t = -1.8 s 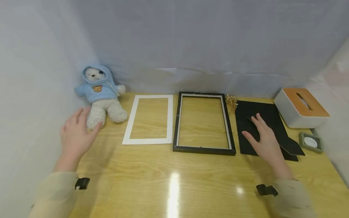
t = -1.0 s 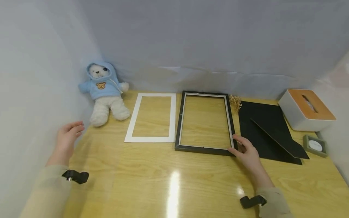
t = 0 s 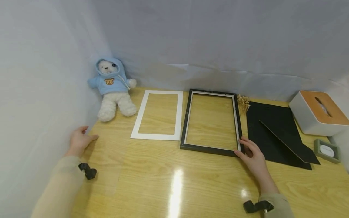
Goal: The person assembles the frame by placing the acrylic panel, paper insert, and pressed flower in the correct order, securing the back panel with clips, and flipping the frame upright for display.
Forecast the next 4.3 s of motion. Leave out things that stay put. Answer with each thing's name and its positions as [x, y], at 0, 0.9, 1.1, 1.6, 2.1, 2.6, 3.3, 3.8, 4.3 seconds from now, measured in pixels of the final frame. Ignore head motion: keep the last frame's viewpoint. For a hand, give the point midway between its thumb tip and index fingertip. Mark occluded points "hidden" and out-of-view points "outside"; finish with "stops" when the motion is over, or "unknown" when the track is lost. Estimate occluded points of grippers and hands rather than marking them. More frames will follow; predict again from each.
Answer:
clear acrylic panel: [99, 165] [100, 165] [100, 165] [105, 166] [105, 168] [95, 151] [114, 130] [138, 112] [154, 104]
left hand: [90, 130] [89, 132] [90, 132] [87, 135] [79, 132] [68, 115] [90, 95] [103, 77] [120, 71]

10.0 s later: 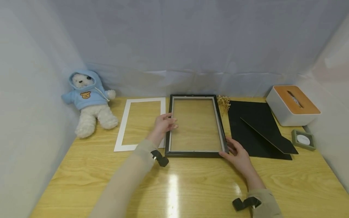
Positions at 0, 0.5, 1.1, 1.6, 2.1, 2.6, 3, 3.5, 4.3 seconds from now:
left hand: [169, 116] [169, 117] [168, 115] [170, 115] [170, 115] [170, 116] [169, 115] [170, 119] [165, 134]

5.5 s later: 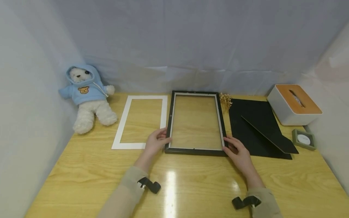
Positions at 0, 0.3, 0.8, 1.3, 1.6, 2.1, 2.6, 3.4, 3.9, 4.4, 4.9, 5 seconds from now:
white paper mat: [142, 121] [142, 121] [142, 121] [142, 121] [142, 121] [143, 121] [143, 121] [142, 122] [139, 115] [156, 112] [188, 118] [192, 121]
left hand: [165, 133] [165, 133] [165, 133] [141, 125] [121, 124] [113, 132] [117, 134] [113, 128] [108, 125] [125, 122] [153, 126] [158, 126]

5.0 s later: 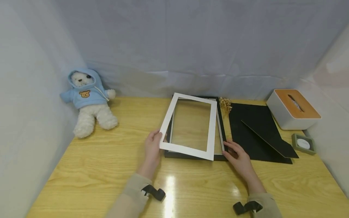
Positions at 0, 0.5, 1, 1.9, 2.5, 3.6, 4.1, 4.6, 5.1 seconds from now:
left hand: [158, 130] [165, 130] [168, 132] [169, 130] [172, 131] [165, 132] [164, 137] [164, 139] [160, 140]

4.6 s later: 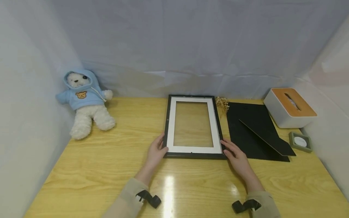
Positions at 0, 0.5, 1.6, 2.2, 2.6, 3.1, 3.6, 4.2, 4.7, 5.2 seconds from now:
right hand: [216, 144] [213, 144] [219, 111] [219, 112] [220, 112] [221, 112] [222, 109] [223, 110] [219, 110] [218, 113]

